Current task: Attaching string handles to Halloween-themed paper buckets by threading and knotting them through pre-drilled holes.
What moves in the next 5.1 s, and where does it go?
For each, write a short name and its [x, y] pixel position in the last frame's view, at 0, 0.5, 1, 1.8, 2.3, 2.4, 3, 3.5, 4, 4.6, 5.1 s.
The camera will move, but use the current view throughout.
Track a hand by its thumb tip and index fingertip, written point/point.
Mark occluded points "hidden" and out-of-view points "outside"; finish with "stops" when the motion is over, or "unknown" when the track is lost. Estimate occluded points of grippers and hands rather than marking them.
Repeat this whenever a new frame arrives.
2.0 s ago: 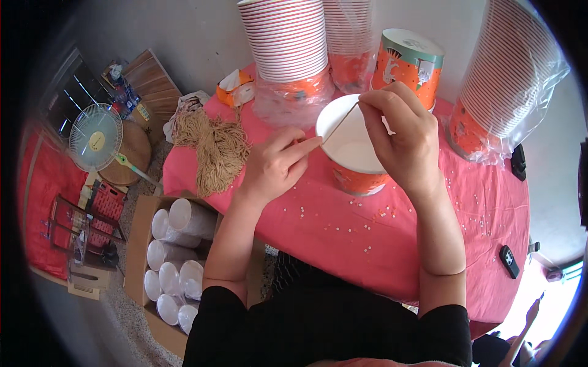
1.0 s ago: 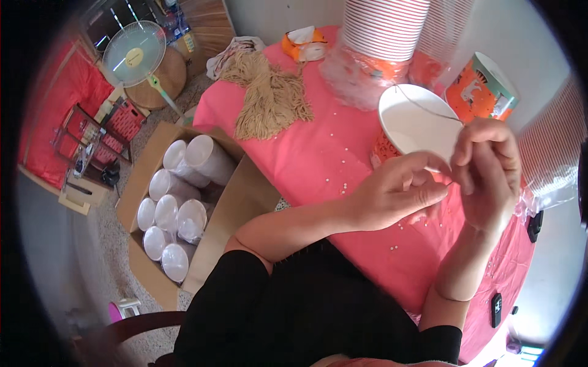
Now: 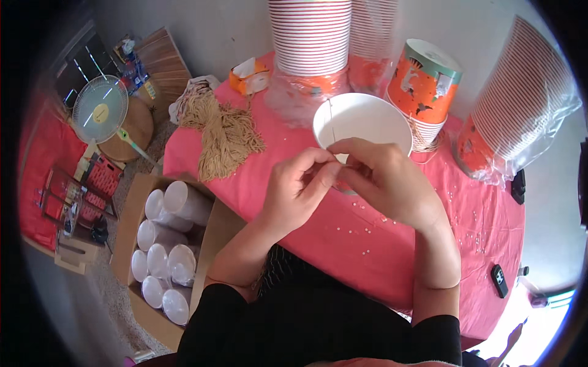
orange Halloween paper bucket: [362, 131] [356, 142] [348, 140] [376, 131] [375, 131] [373, 129] [373, 129] [376, 129] [377, 128] [377, 142] [377, 142]
tan twine string: [333, 131] [351, 149] [342, 131] [385, 117] [380, 120] [381, 118] [381, 115] [383, 115] [385, 111] [395, 114] [355, 158]
left hand: [337, 167]/[336, 164] [348, 173]/[349, 158] [340, 173]/[340, 161] [330, 190]/[340, 184] [330, 184]/[340, 178] [329, 185]/[338, 179] [326, 187]/[335, 181] [327, 187]/[336, 182] [330, 182]/[339, 174] [341, 165]/[333, 150] [341, 167]/[336, 163]
right hand: [346, 172]/[334, 150] [385, 134]/[387, 132] [366, 159]/[368, 156] [365, 183]/[370, 183] [361, 185]/[361, 182] [359, 187]/[360, 183] [359, 188]/[360, 187] [362, 189]/[366, 188] [359, 185]/[358, 184] [359, 163]/[357, 162] [363, 161]/[359, 159]

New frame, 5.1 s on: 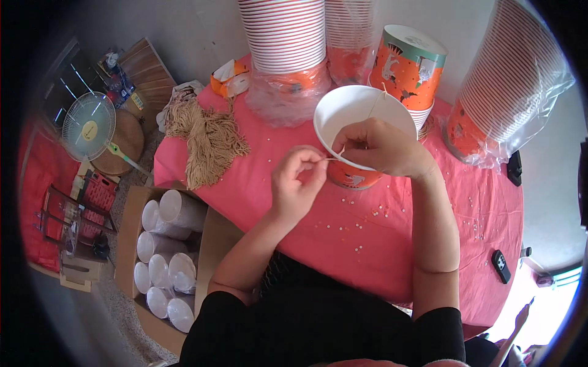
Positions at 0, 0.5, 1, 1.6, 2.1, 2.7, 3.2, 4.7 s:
tan twine string: [338, 154] [339, 160] [332, 169] [346, 145] [330, 141] [341, 137] [333, 153] [321, 160]
left hand: [325, 164]/[319, 160] [283, 145]/[287, 142] [313, 159]/[319, 147] [335, 151]/[335, 146] [318, 140]/[322, 139] [324, 152]/[327, 149] [324, 157]/[327, 152] [305, 149]/[307, 147]
right hand: [346, 156]/[342, 155] [362, 144]/[355, 138] [336, 161]/[331, 155] [359, 152]/[350, 142] [351, 138]/[352, 128] [363, 128]/[363, 126] [341, 147]/[341, 142] [324, 154]/[326, 146]

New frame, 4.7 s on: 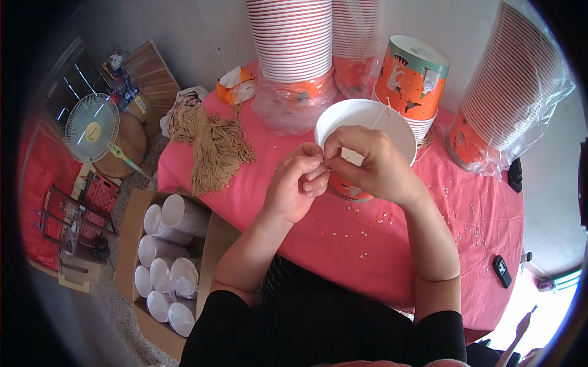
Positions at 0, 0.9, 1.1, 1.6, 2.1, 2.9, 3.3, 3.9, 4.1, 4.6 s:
orange Halloween paper bucket: [360, 142] [360, 142] [360, 142] [360, 142] [360, 142] [366, 151] [349, 132] [413, 32] [422, 28] [412, 75]
tan twine string: [329, 169] [330, 153] [334, 152] [338, 143] [328, 150] [367, 138] [337, 106] [388, 51] [405, 34] [398, 64]
left hand: [314, 158]/[316, 157] [320, 161]/[320, 158] [323, 166]/[323, 165] [330, 150]/[328, 142] [322, 155]/[319, 149] [324, 163]/[328, 148] [303, 127]/[302, 112] [314, 123]/[318, 121] [328, 133]/[330, 131] [338, 146]/[340, 141]
right hand: [333, 163]/[335, 156] [343, 152]/[344, 144] [348, 150]/[350, 140] [352, 155]/[347, 142] [347, 157]/[344, 146] [405, 117]/[407, 113] [396, 148]/[395, 121] [460, 6]/[455, 4] [466, 4]/[460, 2] [445, 57]/[437, 58]

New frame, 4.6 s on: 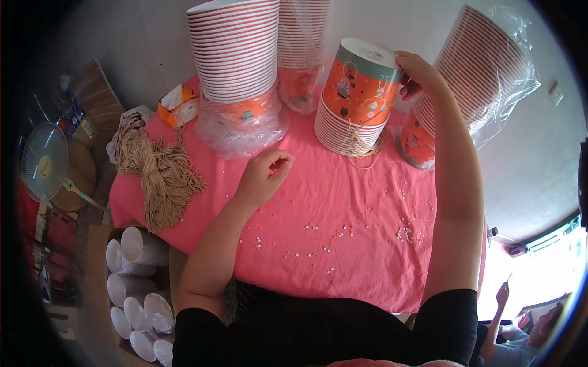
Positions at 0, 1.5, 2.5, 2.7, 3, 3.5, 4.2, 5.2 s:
orange Halloween paper bucket: [231, 5] [239, 4] [286, 57] [289, 111] [287, 163] [294, 147] [295, 142] [302, 139]
left hand: [289, 164]/[290, 159] [293, 164]/[292, 160] [242, 130]/[243, 121] [236, 130]/[238, 109] [229, 187]/[254, 126] [301, 187]/[259, 118] [308, 187]/[268, 124] [310, 185]/[276, 130]
right hand: [396, 61]/[387, 61] [265, 8]/outside [358, 108]/[373, 92] [355, 152]/[366, 132] [362, 155]/[357, 138] [309, 157]/[299, 137] [315, 168]/[300, 152] [315, 169]/[308, 162]

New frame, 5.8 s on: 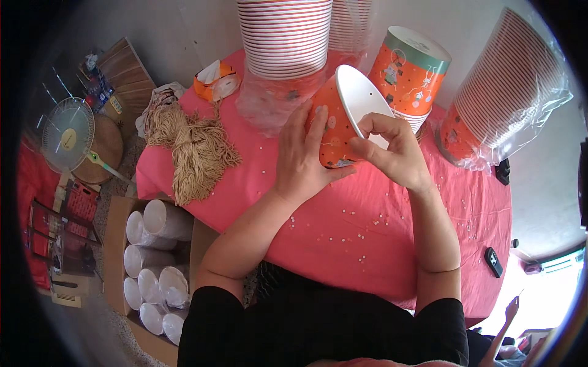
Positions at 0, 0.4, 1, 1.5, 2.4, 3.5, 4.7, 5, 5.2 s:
orange Halloween paper bucket: [349, 117] [350, 118] [358, 141] [363, 145] [359, 147] stops
tan twine string: hidden hidden hidden hidden [302, 172] [318, 186] [313, 168] [321, 167] [328, 165]
left hand: [349, 168]/[324, 107] [349, 167]/[325, 108] [328, 142]/[307, 104] [227, 142]/[229, 137] [283, 175]/[284, 170] [299, 196]/[303, 189] [322, 169]/[316, 165] stops
right hand: [355, 148]/[359, 147] [356, 148]/[360, 145] [364, 167]/[349, 146] [352, 184]/[343, 167] [338, 187]/[336, 162] [349, 186]/[350, 182] [353, 164]/[353, 159] [349, 157]/[342, 151] [340, 158]/[336, 156]

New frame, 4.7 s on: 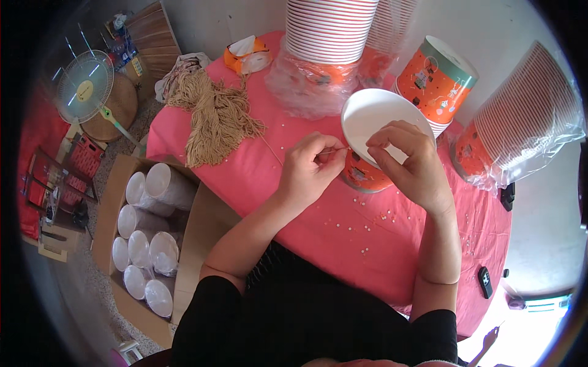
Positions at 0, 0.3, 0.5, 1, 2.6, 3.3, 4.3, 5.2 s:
tan twine string: [334, 150] [342, 151] [350, 150] [375, 140] [378, 144] [366, 139] [360, 153] [359, 155]
left hand: [342, 153]/[338, 148] [344, 152]/[341, 149] [345, 152]/[340, 149] [308, 165]/[307, 152] [359, 148]/[361, 143] [347, 133]/[350, 134] [352, 160]/[356, 151] [351, 154]/[351, 149]
right hand: [376, 151]/[376, 146] [372, 145]/[366, 138] [363, 145]/[358, 142] [492, 113]/[485, 108] [396, 145]/[397, 141] [387, 147]/[391, 141] [372, 153]/[376, 147] [368, 155]/[373, 154]

